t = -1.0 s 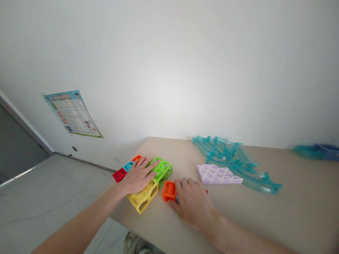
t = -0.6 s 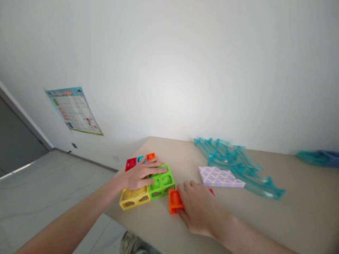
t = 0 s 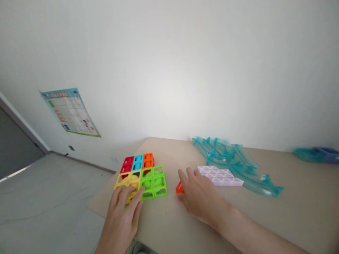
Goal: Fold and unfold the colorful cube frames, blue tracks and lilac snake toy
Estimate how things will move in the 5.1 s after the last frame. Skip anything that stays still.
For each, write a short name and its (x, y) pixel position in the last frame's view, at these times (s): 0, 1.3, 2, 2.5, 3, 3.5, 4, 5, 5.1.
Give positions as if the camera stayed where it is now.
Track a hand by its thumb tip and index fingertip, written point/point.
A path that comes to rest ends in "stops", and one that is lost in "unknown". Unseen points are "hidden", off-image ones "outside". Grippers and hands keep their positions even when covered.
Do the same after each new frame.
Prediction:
colorful cube frame block: (141, 177) (144, 180) (137, 181) (137, 182) (141, 175) (144, 172) (148, 170) stops
orange, blue and red cube row: (191, 192) hidden (195, 209) (195, 209) (195, 209) (195, 209) (210, 209) (227, 224) (227, 224)
left hand: (139, 202)/(144, 189) (151, 200)/(147, 206) (149, 201)/(140, 201) (146, 201)/(135, 214) (153, 227)/(142, 235) (154, 237)/(145, 247) (166, 218)/(165, 216) (164, 179)/(164, 183) (166, 170)/(159, 161)
right hand: (179, 195)/(181, 179) (131, 174)/(129, 171) (135, 189)/(129, 181) (139, 182)/(134, 174) (140, 178)/(135, 172) (140, 183)/(134, 179) (199, 207)/(186, 185) (194, 220)/(196, 212) (196, 214)/(199, 210)

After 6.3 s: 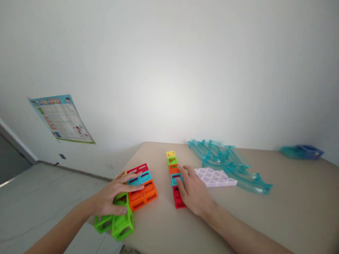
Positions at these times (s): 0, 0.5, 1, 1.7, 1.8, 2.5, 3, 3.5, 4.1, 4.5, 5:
colorful cube frame block: (129, 198) (139, 192) (144, 188) (151, 183) (149, 183) (148, 182) (147, 177) (152, 184) (151, 188) (155, 183) (154, 185)
orange, blue and red cube row: (177, 183) (179, 185) (176, 190) (176, 177) (173, 172) (161, 162) (160, 160) (166, 165) stops
left hand: (129, 210)/(141, 188) (142, 200)/(152, 182) (144, 195)/(153, 171) (150, 181)/(151, 168) (149, 181)/(146, 169) (164, 183)/(159, 164) (160, 183)/(159, 162) (161, 195)/(160, 167) (162, 176)/(163, 167) (166, 182)/(170, 159) (165, 181)/(170, 160)
right hand: (179, 176)/(177, 167) (185, 192)/(175, 176) (184, 198)/(172, 181) (149, 225)/(145, 219) (151, 226)/(145, 218) (141, 232)/(134, 215) (163, 247)/(164, 233) (170, 183)/(166, 181) (169, 185)/(168, 178) (125, 250)/(122, 207) (128, 216)/(124, 202)

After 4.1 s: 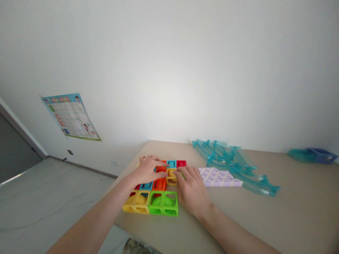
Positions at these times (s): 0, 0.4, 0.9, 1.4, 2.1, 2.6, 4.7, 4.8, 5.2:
colorful cube frame block: (156, 185) (160, 180) (159, 182) (160, 185) (170, 183) (172, 187) (163, 179) stops
left hand: (167, 173)/(168, 166) (171, 179)/(175, 158) (170, 179)/(175, 159) (170, 178)/(175, 159) (170, 173)/(175, 160) (159, 174)/(163, 174) unknown
right hand: (174, 183)/(173, 176) (133, 241)/(129, 201) (135, 210)/(131, 196) (131, 226)/(130, 215) (166, 219)/(154, 196) (172, 178)/(164, 174) (171, 190)/(157, 196) stops

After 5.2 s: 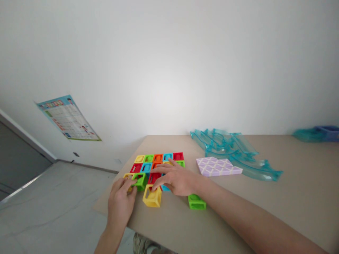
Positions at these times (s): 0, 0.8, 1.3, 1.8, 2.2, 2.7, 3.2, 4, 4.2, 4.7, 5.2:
colorful cube frame block: (157, 174) (158, 175) (157, 174) (156, 174) (156, 174) (154, 162) (159, 139) stops
orange, blue and red cube row: (168, 157) (168, 157) (168, 157) (168, 157) (168, 157) (166, 150) (166, 132) stops
lilac snake toy: (218, 167) (218, 167) (218, 167) (218, 167) (218, 167) (218, 167) (218, 167) (244, 187) (303, 212) outside outside
translucent blue track: (198, 139) (198, 139) (198, 139) (198, 139) (198, 139) (198, 139) (198, 139) (198, 139) (198, 139) (198, 139) (188, 141)
translucent blue track: hidden hidden hidden hidden hidden hidden hidden (204, 139) (204, 139) (204, 138) (195, 140)
left hand: (134, 185)/(136, 184) (208, 218)/(202, 202) (166, 211)/(164, 209) (166, 209)/(164, 211) (165, 203)/(168, 204) (154, 183)/(157, 185) (158, 150)/(161, 151) (174, 159)/(181, 155) (185, 163)/(190, 162) (191, 162)/(196, 160) (189, 157)/(196, 143)
right hand: (168, 184)/(153, 193) (171, 172)/(157, 173) (172, 175)/(157, 173) (170, 175)/(157, 174) (170, 176)/(156, 173) (174, 164)/(167, 161) (171, 167)/(164, 162) (213, 191)/(206, 183) (258, 211)/(236, 194) (214, 156)/(208, 146) (200, 153)/(195, 145)

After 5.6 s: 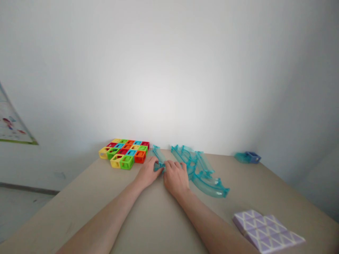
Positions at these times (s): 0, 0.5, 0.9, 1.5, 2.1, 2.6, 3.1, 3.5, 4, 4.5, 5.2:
translucent blue track: (177, 154) (177, 154) (177, 154) (177, 154) (177, 154) (172, 155) (169, 157) (166, 156) (163, 154) (166, 157) (165, 157)
left hand: (161, 167)/(159, 163) (160, 166)/(160, 167) (157, 162)/(157, 165) (155, 165)/(155, 159) (163, 169)/(167, 163) (159, 167)/(160, 159) (161, 172)/(166, 156) (161, 166)/(164, 158) (161, 166)/(164, 160) (160, 163)/(162, 158) (155, 160)/(156, 154)
right hand: (168, 170)/(165, 164) (165, 170)/(164, 165) (168, 168)/(169, 165) (170, 168)/(168, 165) (170, 168)/(170, 158) (173, 169)/(172, 166) (172, 166)/(171, 160) (172, 166)/(165, 158) (168, 167)/(163, 160) (170, 167)/(169, 164) (170, 174)/(165, 164)

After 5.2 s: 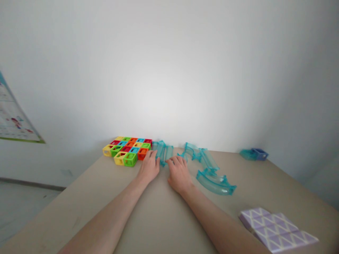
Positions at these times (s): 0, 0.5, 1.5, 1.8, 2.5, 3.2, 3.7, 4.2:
translucent blue track: (184, 155) (175, 156) (172, 149) (173, 149) (181, 153) stops
translucent blue track: (192, 150) (192, 150) (192, 150) (192, 150) (192, 150) (192, 150) (187, 148) (169, 145)
left hand: (158, 157)/(159, 151) (159, 158)/(160, 150) (164, 167)/(170, 153) (165, 166)/(170, 152) (163, 160)/(167, 152) (164, 162)/(167, 152) (165, 161)/(169, 150) (167, 157)/(168, 156)
right hand: (174, 171)/(168, 161) (182, 163)/(179, 151) (176, 163)/(170, 150) (172, 159)/(171, 150) (183, 158)/(184, 149) (193, 156)/(191, 151) (190, 152)/(190, 146) (171, 154)/(169, 156)

